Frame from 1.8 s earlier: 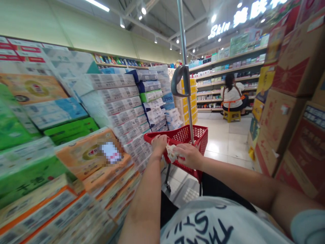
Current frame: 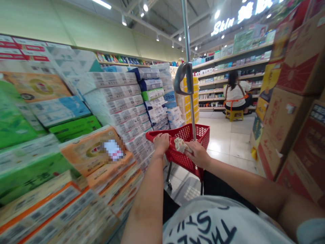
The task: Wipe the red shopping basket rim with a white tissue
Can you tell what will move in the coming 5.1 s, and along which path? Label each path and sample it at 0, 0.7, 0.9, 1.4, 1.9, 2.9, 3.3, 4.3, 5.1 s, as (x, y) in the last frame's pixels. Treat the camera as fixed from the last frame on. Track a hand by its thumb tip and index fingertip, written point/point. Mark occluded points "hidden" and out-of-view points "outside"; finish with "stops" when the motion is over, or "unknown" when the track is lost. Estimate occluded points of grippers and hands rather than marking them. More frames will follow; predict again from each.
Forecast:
crumpled white tissue: (181, 145) (179, 148) (182, 145) (183, 142) (181, 142) (183, 141) (184, 144) (186, 152) (187, 153)
left hand: (168, 137)/(170, 137) (170, 137)/(171, 137) (172, 136)/(174, 138) (176, 135)/(176, 136) (174, 135)/(176, 137) (179, 142)/(182, 137) stops
right hand: (186, 152)/(182, 145) (184, 153)/(182, 148) (186, 149)/(185, 147) (185, 143)/(183, 142) (183, 144)/(184, 144) (183, 143)/(185, 143) (192, 153)/(184, 149) (194, 157)/(184, 154) (194, 158)/(184, 156)

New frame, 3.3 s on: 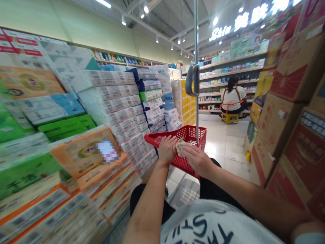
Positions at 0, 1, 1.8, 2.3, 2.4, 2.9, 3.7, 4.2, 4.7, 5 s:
red shopping basket cart: (183, 142) (183, 145) (183, 149) stops
crumpled white tissue: (181, 147) (182, 155) (183, 156) (183, 157) (185, 155) (184, 157) (185, 156) (188, 150) (185, 157) (185, 157)
right hand: (189, 156)/(180, 151) (190, 160)/(181, 157) (191, 161)/(181, 158) (192, 161)/(182, 157) (193, 159)/(183, 154) (193, 161)/(183, 157) (192, 160)/(183, 155) (194, 156)/(188, 147) (194, 160)/(186, 151) (194, 160)/(186, 151)

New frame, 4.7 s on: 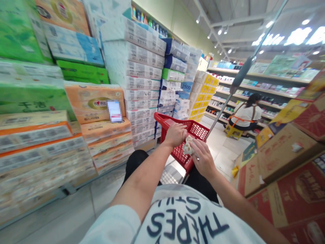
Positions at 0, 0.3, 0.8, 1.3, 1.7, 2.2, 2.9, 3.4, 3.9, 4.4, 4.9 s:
crumpled white tissue: (188, 145) (188, 145) (190, 145) (199, 141) (195, 142) (187, 144) (199, 140) (186, 144) (192, 139) (182, 144) (183, 138)
left hand: (186, 131)/(188, 131) (186, 130)/(188, 131) (186, 131)/(188, 131) (186, 131)/(188, 131) (186, 130)/(187, 131) (185, 130)/(187, 131) (186, 130)/(187, 131) (184, 131)/(184, 131) (185, 134)/(186, 136) (182, 130)/(186, 132) (180, 127)/(184, 129)
right hand: (196, 151)/(192, 140) (195, 151)/(193, 140) (197, 151)/(193, 141) (201, 149)/(199, 138) (198, 149)/(194, 138) (194, 150)/(188, 140) (200, 148)/(199, 137) (192, 147)/(190, 138) (193, 146)/(192, 134) (190, 147)/(184, 138) (187, 143)/(181, 133)

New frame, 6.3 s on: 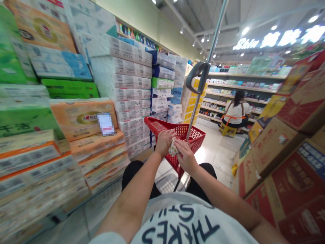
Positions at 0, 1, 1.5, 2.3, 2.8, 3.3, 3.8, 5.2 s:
left hand: (171, 135)/(178, 134) (171, 138)/(174, 137) (168, 138)/(172, 138) (162, 135)/(167, 138) (163, 136)/(167, 140) (162, 137)/(167, 134) (169, 145)/(171, 133) (172, 152)/(171, 141)

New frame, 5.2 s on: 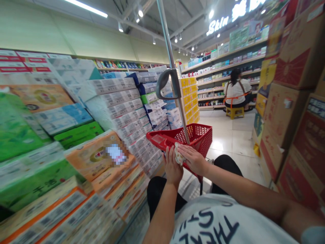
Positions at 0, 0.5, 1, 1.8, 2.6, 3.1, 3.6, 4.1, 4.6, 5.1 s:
crumpled white tissue: (179, 155) (180, 150) (181, 143) (182, 144) (184, 144) (182, 144) (182, 144) (185, 143) (183, 143) (179, 145)
left hand: (180, 159)/(176, 149) (178, 154)/(175, 144) (178, 151)/(179, 139) (178, 151)/(178, 140) (179, 151)/(178, 139) (179, 151)/(178, 140) (179, 151)/(178, 140) (180, 151)/(179, 140) (180, 151)/(179, 140) (177, 150)/(177, 141)
right hand: (187, 157)/(179, 149) (186, 152)/(177, 143) (187, 147)/(180, 139) (189, 147)/(181, 139) (189, 147)/(182, 139) (188, 148)/(180, 140) (189, 147)/(181, 140) (190, 147)/(182, 139) (187, 145)/(180, 139) (184, 147)/(178, 141)

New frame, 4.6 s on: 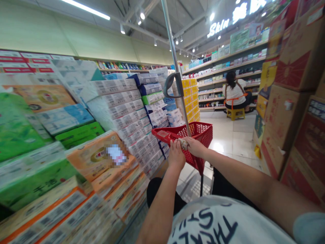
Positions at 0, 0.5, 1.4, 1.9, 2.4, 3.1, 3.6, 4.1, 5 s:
red shopping basket cart: (188, 140) (191, 140) (193, 142) stops
crumpled white tissue: (183, 144) (180, 146) (174, 147) (169, 150) (168, 152) (173, 155) (171, 154) stops
left hand: (180, 152)/(180, 141) (178, 151)/(178, 142) (171, 150)/(170, 142) (167, 151)/(164, 144) (164, 153)/(163, 145) stops
right hand: (188, 146)/(180, 140) (185, 148)/(179, 142) (180, 150)/(174, 142) (175, 154)/(168, 145) (176, 157)/(166, 148) (179, 158)/(171, 157) (177, 161)/(170, 160) (179, 154)/(172, 153) (176, 153)/(169, 149)

